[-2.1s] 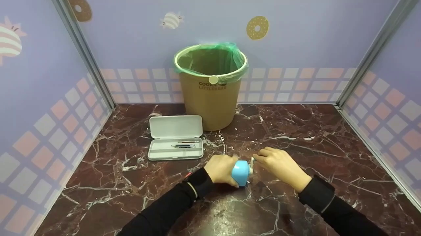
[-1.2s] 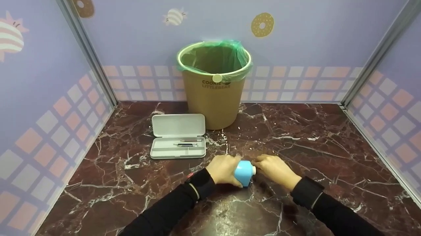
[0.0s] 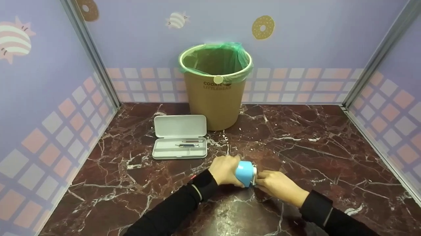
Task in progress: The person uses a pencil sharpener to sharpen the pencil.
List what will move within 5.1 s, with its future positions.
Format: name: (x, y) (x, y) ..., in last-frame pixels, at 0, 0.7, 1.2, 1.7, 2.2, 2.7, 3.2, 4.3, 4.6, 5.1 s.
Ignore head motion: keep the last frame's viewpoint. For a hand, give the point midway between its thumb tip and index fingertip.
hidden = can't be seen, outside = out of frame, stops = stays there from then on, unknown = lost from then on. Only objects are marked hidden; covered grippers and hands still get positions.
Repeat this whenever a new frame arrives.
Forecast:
right hand: (254, 183) (256, 183) (259, 176) (259, 169) (256, 156) (254, 157) (253, 164) (253, 181) (255, 184) (258, 182)

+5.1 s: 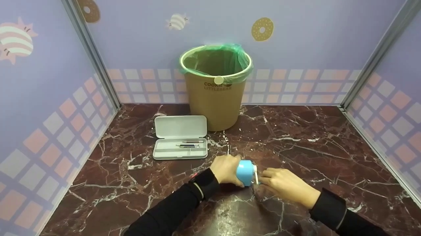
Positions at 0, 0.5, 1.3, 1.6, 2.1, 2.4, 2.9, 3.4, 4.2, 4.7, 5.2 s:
right hand: (258, 181) (259, 176) (257, 156) (255, 156) (252, 164) (255, 173) (254, 183) (256, 185) (260, 176) (258, 160) (255, 155)

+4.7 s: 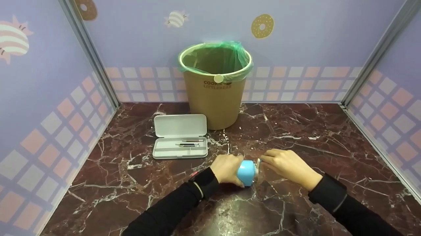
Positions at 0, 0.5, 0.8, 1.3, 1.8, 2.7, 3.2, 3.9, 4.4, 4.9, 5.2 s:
right hand: (259, 159) (256, 154) (255, 155) (254, 157) (255, 171) (258, 184) (260, 178) (260, 160) (256, 154) (255, 162) (256, 172)

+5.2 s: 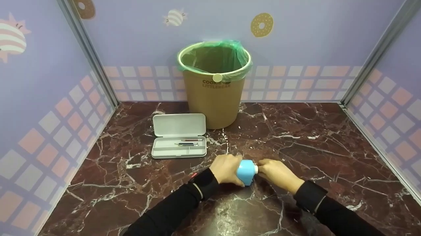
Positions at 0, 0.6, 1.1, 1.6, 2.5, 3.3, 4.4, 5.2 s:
right hand: (255, 171) (255, 181) (257, 185) (260, 179) (259, 158) (254, 165) (257, 183) (261, 176)

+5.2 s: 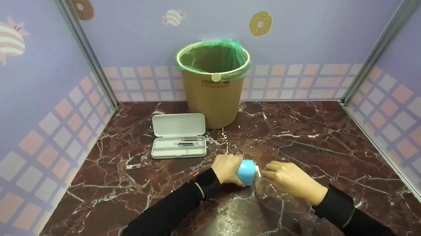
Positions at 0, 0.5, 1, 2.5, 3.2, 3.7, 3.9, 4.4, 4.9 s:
right hand: (260, 175) (261, 166) (261, 158) (255, 174) (258, 184) (260, 177) (261, 175) (262, 169) (259, 156)

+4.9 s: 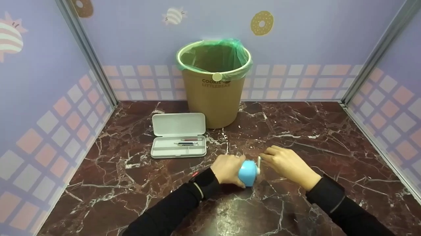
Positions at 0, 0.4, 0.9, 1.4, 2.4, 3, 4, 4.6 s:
right hand: (259, 157) (257, 155) (258, 168) (257, 175) (259, 184) (262, 176) (258, 156) (257, 160)

